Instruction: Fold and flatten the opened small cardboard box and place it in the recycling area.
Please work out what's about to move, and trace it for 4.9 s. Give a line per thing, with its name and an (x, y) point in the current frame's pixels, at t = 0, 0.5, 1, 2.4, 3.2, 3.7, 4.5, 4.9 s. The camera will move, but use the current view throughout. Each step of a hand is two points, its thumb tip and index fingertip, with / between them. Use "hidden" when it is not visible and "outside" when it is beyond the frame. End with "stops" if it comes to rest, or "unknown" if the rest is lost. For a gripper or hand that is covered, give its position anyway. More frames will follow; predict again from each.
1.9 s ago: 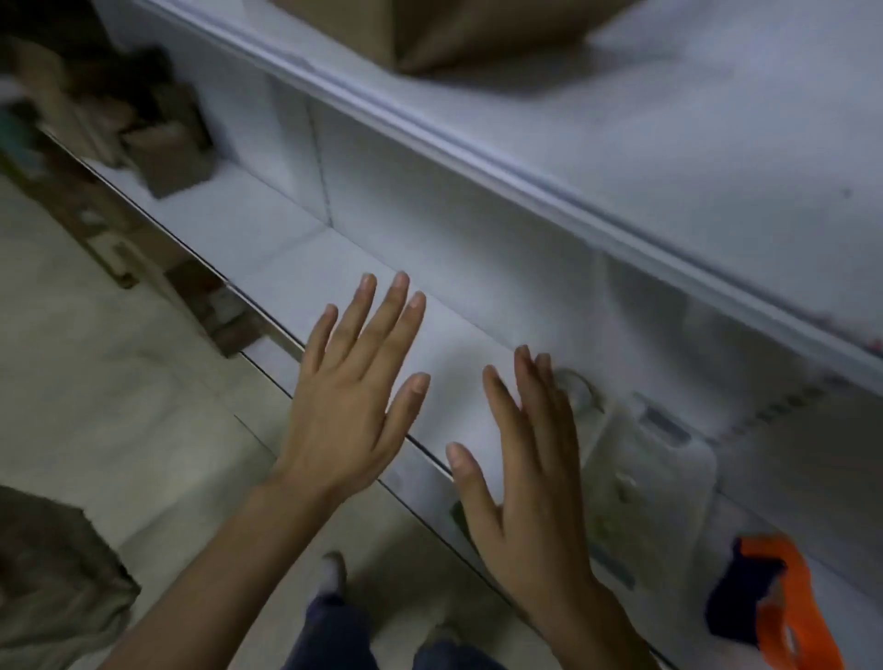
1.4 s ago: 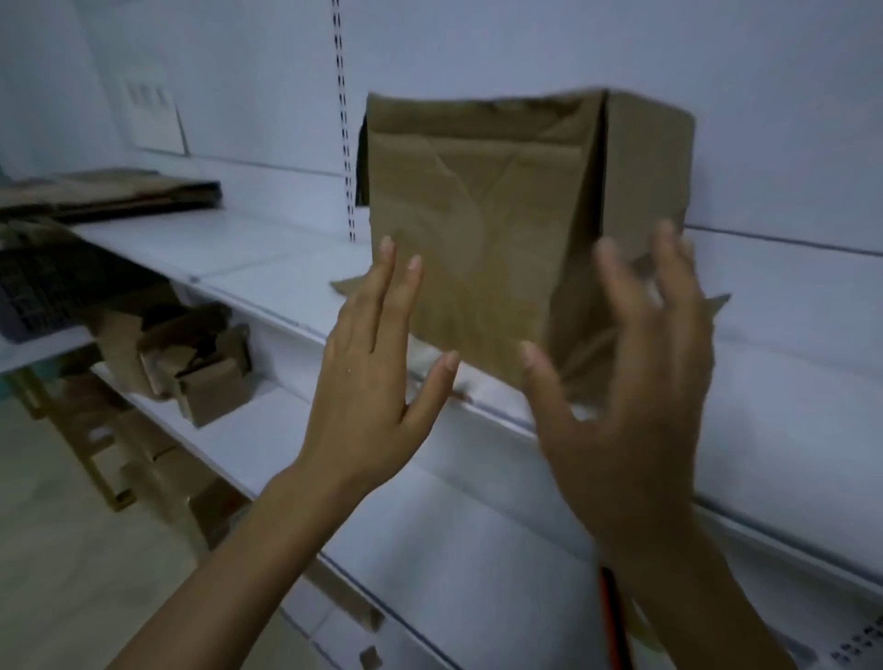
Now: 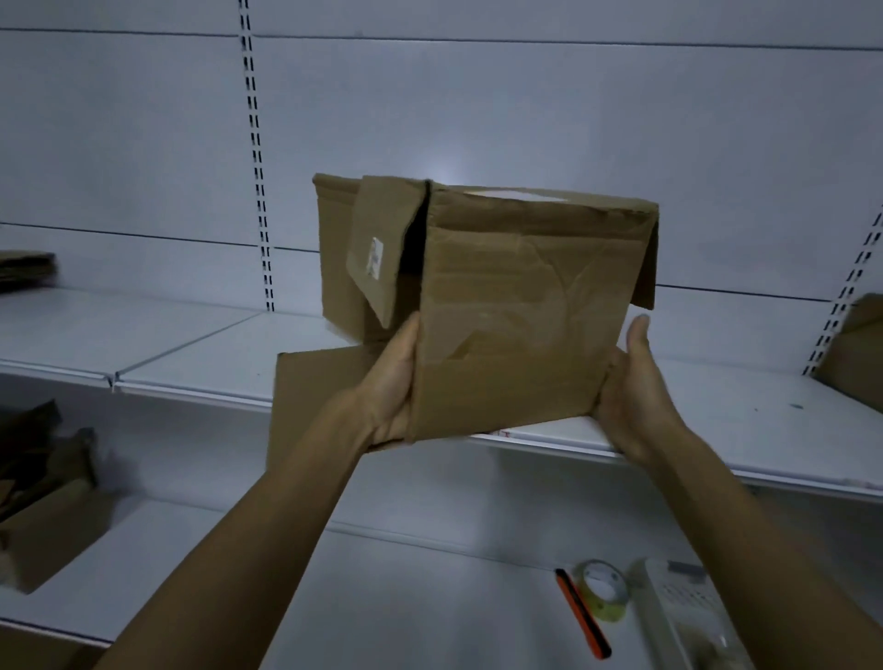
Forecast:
larger cardboard box with white shipping label: (483, 311) (451, 312) (423, 312) (290, 401) (154, 408) outside outside outside

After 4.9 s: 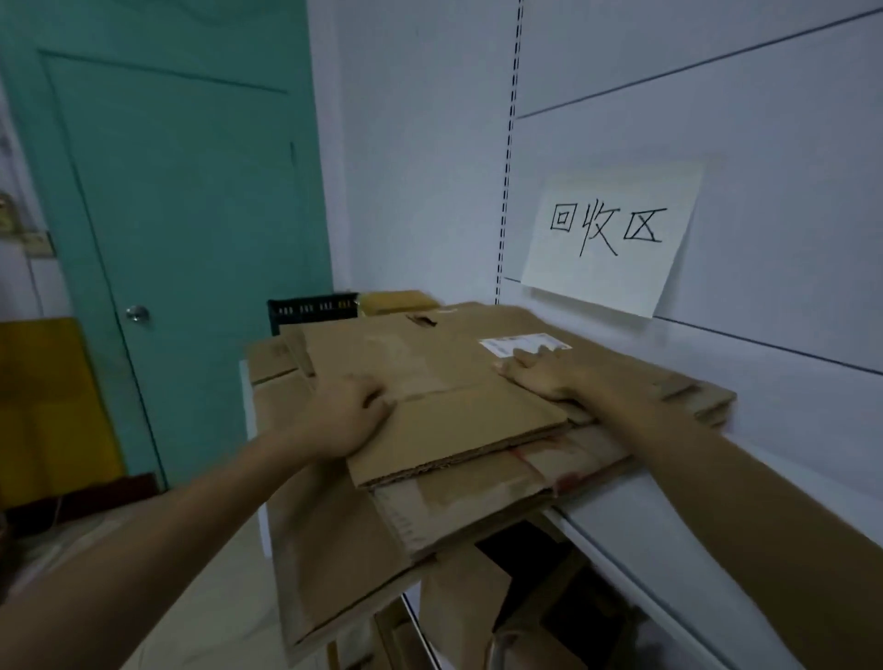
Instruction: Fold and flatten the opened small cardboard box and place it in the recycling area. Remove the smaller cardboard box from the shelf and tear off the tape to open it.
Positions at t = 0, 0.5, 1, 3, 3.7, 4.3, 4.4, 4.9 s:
larger cardboard box with white shipping label: (441, 376) (666, 380) stops
right hand: (496, 363)/(515, 349) (476, 377)/(492, 352) outside unknown

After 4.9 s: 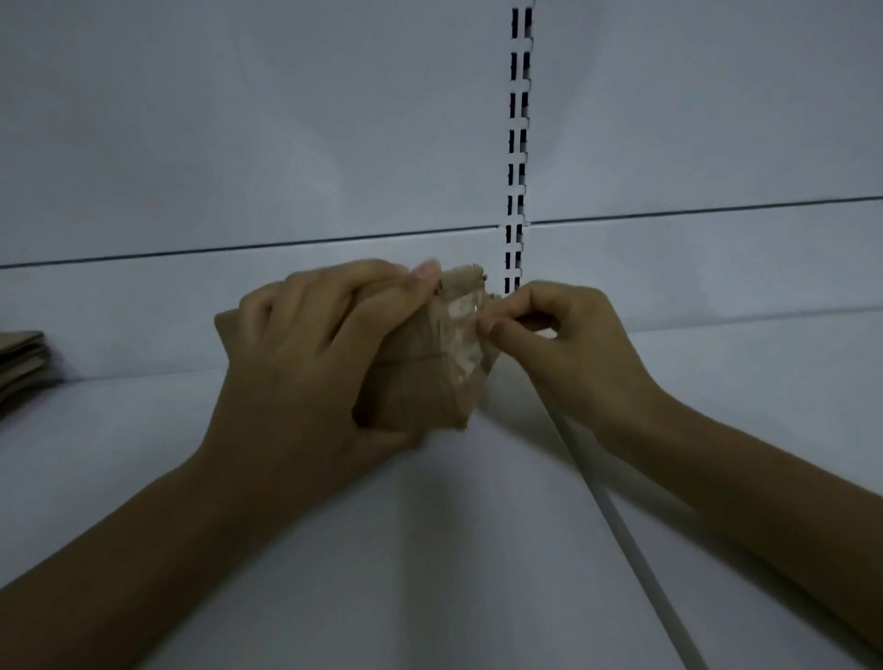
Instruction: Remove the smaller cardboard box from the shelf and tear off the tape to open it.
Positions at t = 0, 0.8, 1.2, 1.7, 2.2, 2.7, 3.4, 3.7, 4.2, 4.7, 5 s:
small cardboard box with blue and white label: (411, 352) (379, 340) (401, 317) (369, 311) (362, 290) (378, 307) (342, 352) (334, 355) (420, 363) (435, 366) (338, 348)
strip of clear packing tape: hidden hidden hidden hidden hidden hidden hidden (442, 408) (548, 352) (510, 325) (447, 344)
left hand: (448, 407)/(422, 258) (418, 400)/(371, 244) (442, 366)/(363, 229) (455, 394)/(433, 295) (423, 358)/(467, 321) (427, 378)/(479, 352) (416, 383)/(422, 284) (425, 386)/(423, 294) (400, 436)/(326, 224) (470, 410)/(442, 271) (395, 382)/(350, 249)
right hand: (483, 318)/(477, 328) (551, 261)/(554, 225) (503, 292)/(494, 227) (497, 278)/(490, 285) (479, 312)/(433, 306) (492, 307)/(460, 312) (518, 260)/(574, 234) (422, 393)/(419, 318) (527, 323)/(524, 323) (527, 309)/(521, 296) (476, 351)/(466, 352)

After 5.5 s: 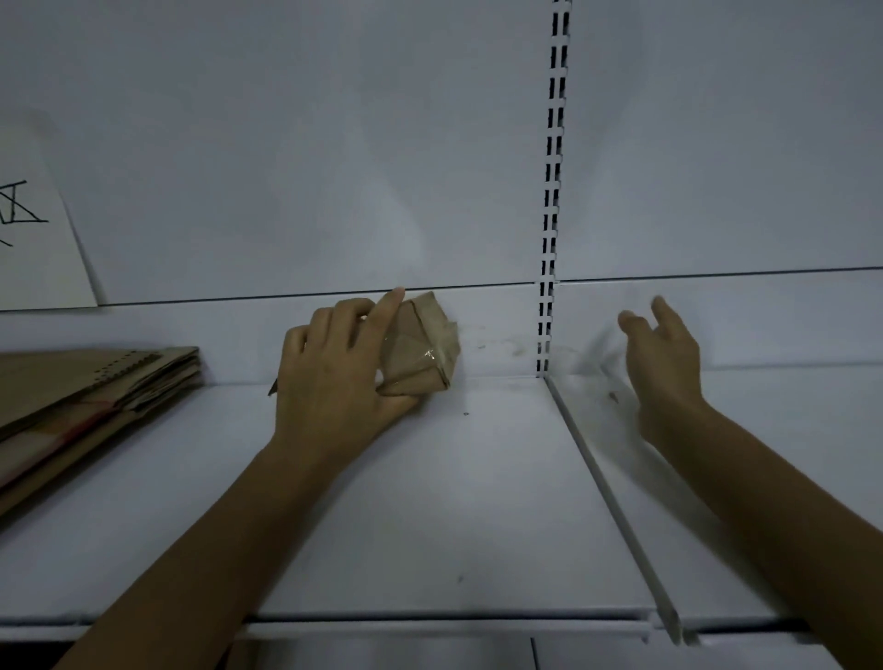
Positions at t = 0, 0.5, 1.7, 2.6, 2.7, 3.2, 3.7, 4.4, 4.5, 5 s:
small cardboard box with blue and white label: (403, 345) (431, 370) (503, 339) (434, 329) (428, 337) (410, 370) stops
strip of clear packing tape: (600, 366) hidden (586, 355) (644, 325) (617, 273) (498, 348) (467, 368) (491, 357) (495, 369) outside
left hand: (422, 379)/(389, 291) (465, 388)/(442, 303) (481, 404)/(438, 274) (424, 364)/(374, 301) (422, 363)/(369, 309) (505, 423)/(478, 323) (461, 379)/(457, 329) (469, 358)/(462, 363) (481, 374)/(473, 366) outside
right hand: (625, 311)/(649, 292) (501, 359)/(495, 325) (574, 296)/(560, 338) (663, 260)/(648, 263) (631, 270)/(618, 268) (545, 335)/(493, 305) (511, 375)/(475, 362) (477, 378)/(494, 323) (482, 376)/(533, 307) outside

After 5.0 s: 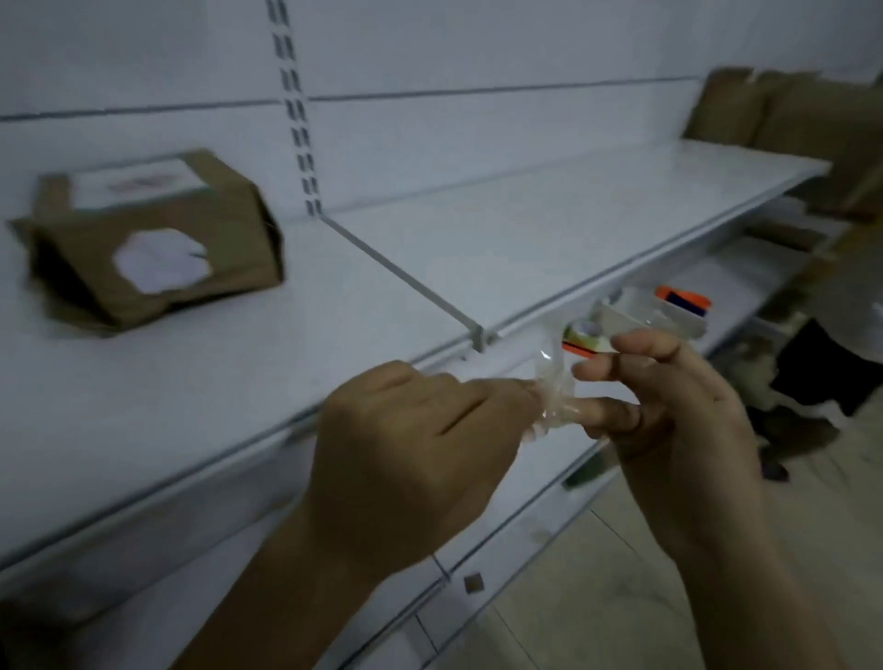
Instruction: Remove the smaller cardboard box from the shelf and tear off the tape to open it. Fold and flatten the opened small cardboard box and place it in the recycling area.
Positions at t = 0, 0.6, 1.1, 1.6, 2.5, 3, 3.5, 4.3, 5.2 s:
small cardboard box with blue and white label: (155, 242) (155, 242) (155, 242) (155, 242) (155, 242) (155, 242) (155, 242) (138, 264) (185, 240)
strip of clear packing tape: (552, 390) (786, 404) (821, 351) (759, 284) (674, 339) hidden hidden hidden hidden
left hand: (533, 393)/(522, 403) (747, 400)/(758, 398) (828, 353)/(827, 354) (735, 286)/(745, 281) (758, 339)/(733, 327) (771, 277)/(742, 263) (779, 232)/(750, 197) (465, 275)/(376, 240) (166, 220)/(154, 219)
right hand: (627, 360)/(619, 348) (864, 412)/(805, 405) (830, 346)/(838, 332) (800, 291)/(790, 288) (684, 340)/(681, 342) (753, 297)/(732, 285) (786, 227)/(772, 188) (328, 242)/(248, 150) (259, 174)/(227, 119)

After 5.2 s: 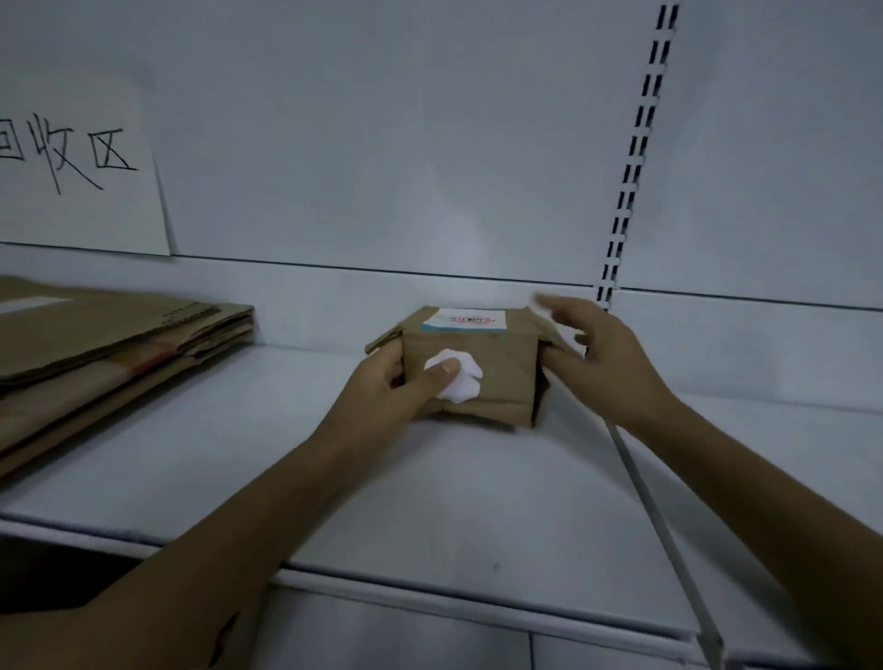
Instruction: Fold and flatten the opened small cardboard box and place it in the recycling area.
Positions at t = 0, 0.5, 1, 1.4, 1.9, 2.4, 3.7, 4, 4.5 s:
small cardboard box with blue and white label: (469, 362) (472, 374) (477, 405) (480, 398) (499, 329) (504, 323) (493, 360) (456, 332) (480, 329)
left hand: (454, 364)/(451, 354) (444, 332)/(455, 333) (495, 448)/(485, 367) (448, 343)/(460, 340) (465, 398)/(466, 337) (462, 400)/(468, 373) (457, 344)/(367, 254) (422, 355)/(397, 314) (478, 400)/(492, 368)
right hand: (538, 341)/(534, 296) (538, 309)/(507, 339) (544, 355)/(529, 370) (540, 351)/(525, 356) (572, 335)/(545, 331) (696, 254)/(608, 279) (551, 336)/(534, 370) (539, 326)/(522, 355) (570, 329)/(541, 350)

